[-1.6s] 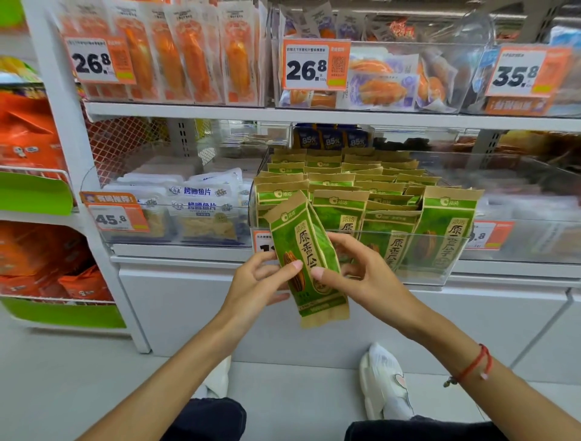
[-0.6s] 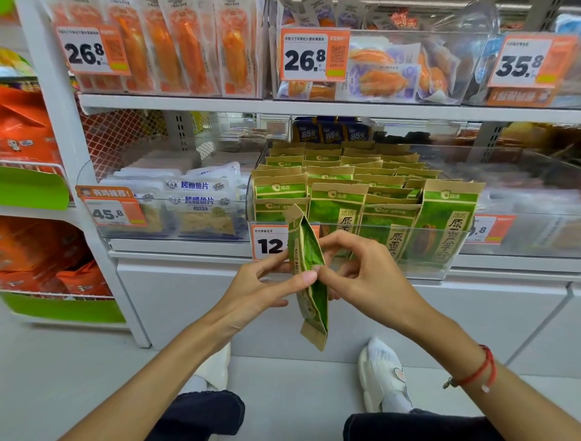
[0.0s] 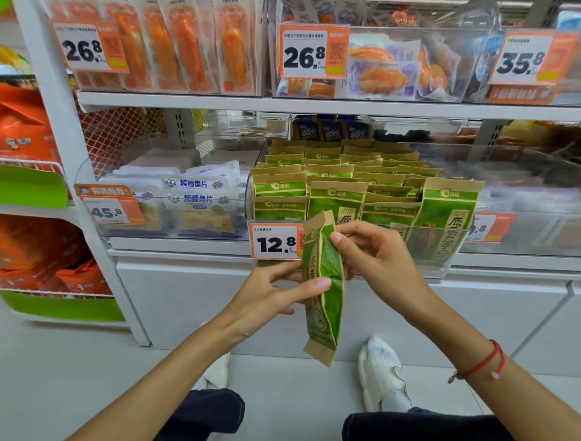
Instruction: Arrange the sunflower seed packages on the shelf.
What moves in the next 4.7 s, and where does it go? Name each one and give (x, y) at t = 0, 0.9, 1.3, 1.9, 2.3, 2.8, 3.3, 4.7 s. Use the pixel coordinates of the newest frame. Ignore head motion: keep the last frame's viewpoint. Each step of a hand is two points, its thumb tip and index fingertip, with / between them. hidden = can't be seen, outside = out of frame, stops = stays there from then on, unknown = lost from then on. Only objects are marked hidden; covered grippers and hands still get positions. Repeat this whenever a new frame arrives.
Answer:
green sunflower seed packet: (323, 286) (300, 236) (297, 246) (304, 260) (301, 280) (308, 283) (293, 242) (281, 233)
left hand: (329, 285)/(329, 267) (286, 231)/(266, 214) (291, 243)/(290, 247) (294, 249)/(293, 246) (310, 275)/(294, 258) (316, 274)/(302, 255) (293, 243)/(278, 229) (276, 233)/(277, 232)
right hand: (330, 237)/(322, 240) (321, 248)/(314, 227) (325, 251)/(319, 230) (302, 291)/(304, 246) (312, 247)/(304, 235) (327, 245)/(314, 236) (314, 277)/(297, 232) (300, 277)/(286, 244)

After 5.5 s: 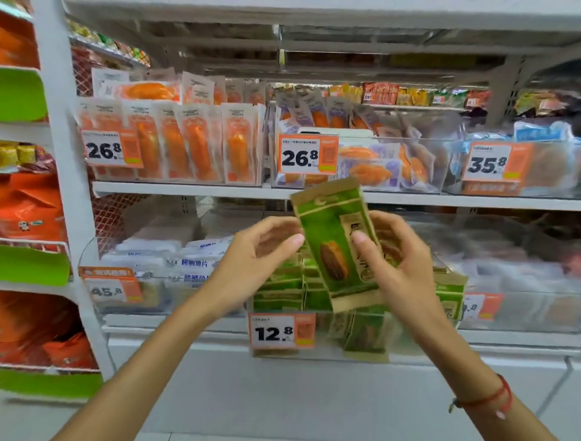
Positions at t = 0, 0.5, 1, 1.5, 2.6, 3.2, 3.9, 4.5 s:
green sunflower seed packet: (339, 246) (322, 223) (328, 266) (323, 279) (327, 272) (327, 272) (327, 272) hidden
green sunflower seed packet: hidden hidden hidden (322, 253) (318, 250) (319, 251) (330, 236) (324, 349)
left hand: (303, 241)/(309, 225) (299, 259)/(304, 253) (315, 253)/(315, 251) (315, 263)/(321, 257) (313, 253)/(312, 239) (321, 258)/(316, 244) (322, 243)/(309, 217) (314, 328)/(312, 312)
right hand: (352, 234)/(352, 217) (334, 214)/(332, 205) (333, 253)/(331, 249) (328, 268)/(321, 264) (323, 244)/(325, 239) (329, 265)/(330, 259) (345, 221)/(340, 219) (343, 298)/(342, 314)

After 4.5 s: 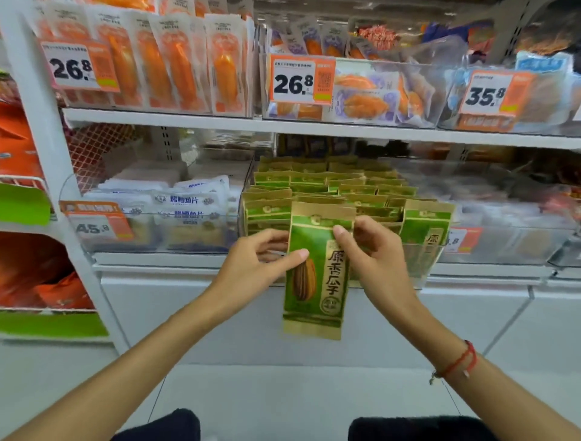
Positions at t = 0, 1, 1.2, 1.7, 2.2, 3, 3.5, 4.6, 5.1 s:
green sunflower seed packet: (318, 269) (297, 288) (296, 283) (310, 290) (307, 297) (306, 321) (307, 314) (311, 262) (324, 279)
left hand: (308, 251)/(306, 237) (284, 260)/(280, 260) (282, 253)/(278, 253) (295, 259)/(291, 259) (295, 262)/(290, 254) (325, 300)/(315, 275) (314, 288)/(311, 265) (321, 273)/(303, 249) (306, 282)/(308, 269)
right hand: (337, 223)/(336, 237) (313, 268)/(308, 266) (311, 284)/(311, 261) (325, 256)/(321, 251) (333, 251)/(329, 255) (323, 254)/(315, 258) (324, 262)/(309, 262) (309, 292)/(323, 249) (339, 246)/(342, 237)

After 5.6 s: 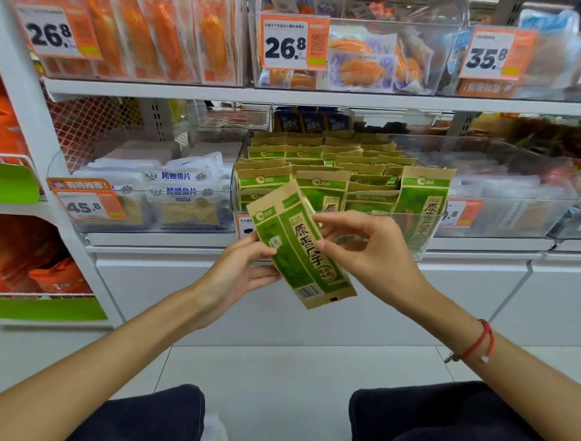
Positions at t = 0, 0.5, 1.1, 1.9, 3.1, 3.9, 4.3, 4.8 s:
green sunflower seed packet: (300, 245) (298, 224) (315, 237) (373, 65) (345, 107) (305, 161) (309, 171) (312, 173)
left hand: (276, 251)/(289, 232) (290, 231)/(285, 210) (289, 215)/(309, 215) (297, 129)/(304, 126) (304, 161)/(300, 166) (303, 147)/(301, 151) (303, 149)/(303, 154) (306, 168)/(310, 148)
right hand: (317, 240)/(310, 212) (287, 271)/(316, 193) (326, 230)/(298, 228) (389, 72)/(386, 66) (347, 120)/(344, 112) (305, 155)/(299, 151) (311, 165)/(311, 170) (305, 162)/(305, 155)

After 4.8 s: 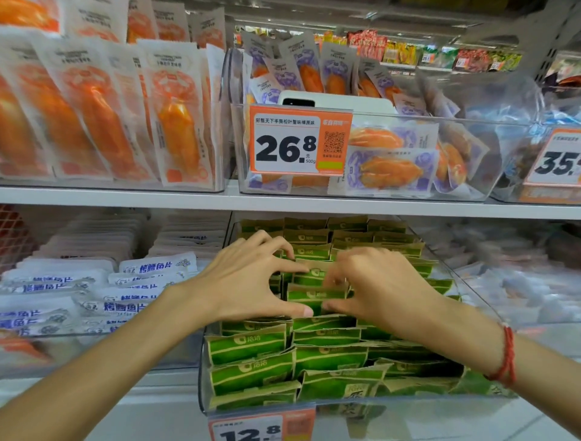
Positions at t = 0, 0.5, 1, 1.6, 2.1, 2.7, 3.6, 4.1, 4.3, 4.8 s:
green sunflower seed packet: (315, 298) (313, 299) (324, 271) (356, 252) (356, 427) outside outside outside outside outside
left hand: (315, 312)/(317, 261) (312, 309)/(314, 252) (309, 298)/(305, 261) (332, 270)/(322, 227) (316, 440)/(307, 375) outside outside outside/(248, 434) outside/(238, 408) outside/(234, 440)
right hand: (313, 298)/(311, 280) (315, 296)/(318, 286) (335, 241)/(333, 243) (376, 219)/(366, 203) (370, 413)/(372, 345) outside outside outside outside outside

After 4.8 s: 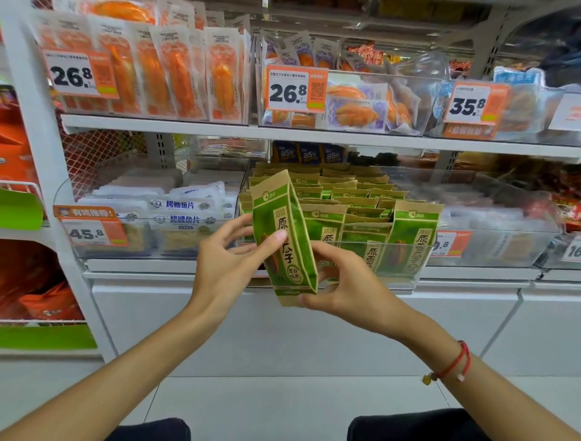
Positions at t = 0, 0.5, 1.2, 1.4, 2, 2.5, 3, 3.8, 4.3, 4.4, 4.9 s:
green sunflower seed packet: (284, 238) (305, 285) (274, 229) (274, 232) (296, 234) (293, 251) (299, 255) (296, 269) (295, 243) (297, 248) (302, 240)
left hand: (280, 232)/(259, 208) (309, 274)/(304, 243) (274, 226)/(260, 204) (275, 230)/(257, 207) (269, 222)/(269, 217) (273, 232)/(268, 229) (297, 241)/(287, 232) (315, 254)/(289, 241) (274, 224)/(273, 212) (279, 233)/(277, 224) (284, 234)/(270, 219)
right hand: (292, 296)/(285, 244) (312, 235)/(301, 222) (299, 267)/(287, 235) (302, 266)/(286, 237) (323, 234)/(320, 225) (285, 268)/(305, 224) (293, 290)/(297, 244) (312, 249)/(304, 234) (320, 261)/(309, 230) (324, 254)/(308, 236) (320, 247)/(318, 222)

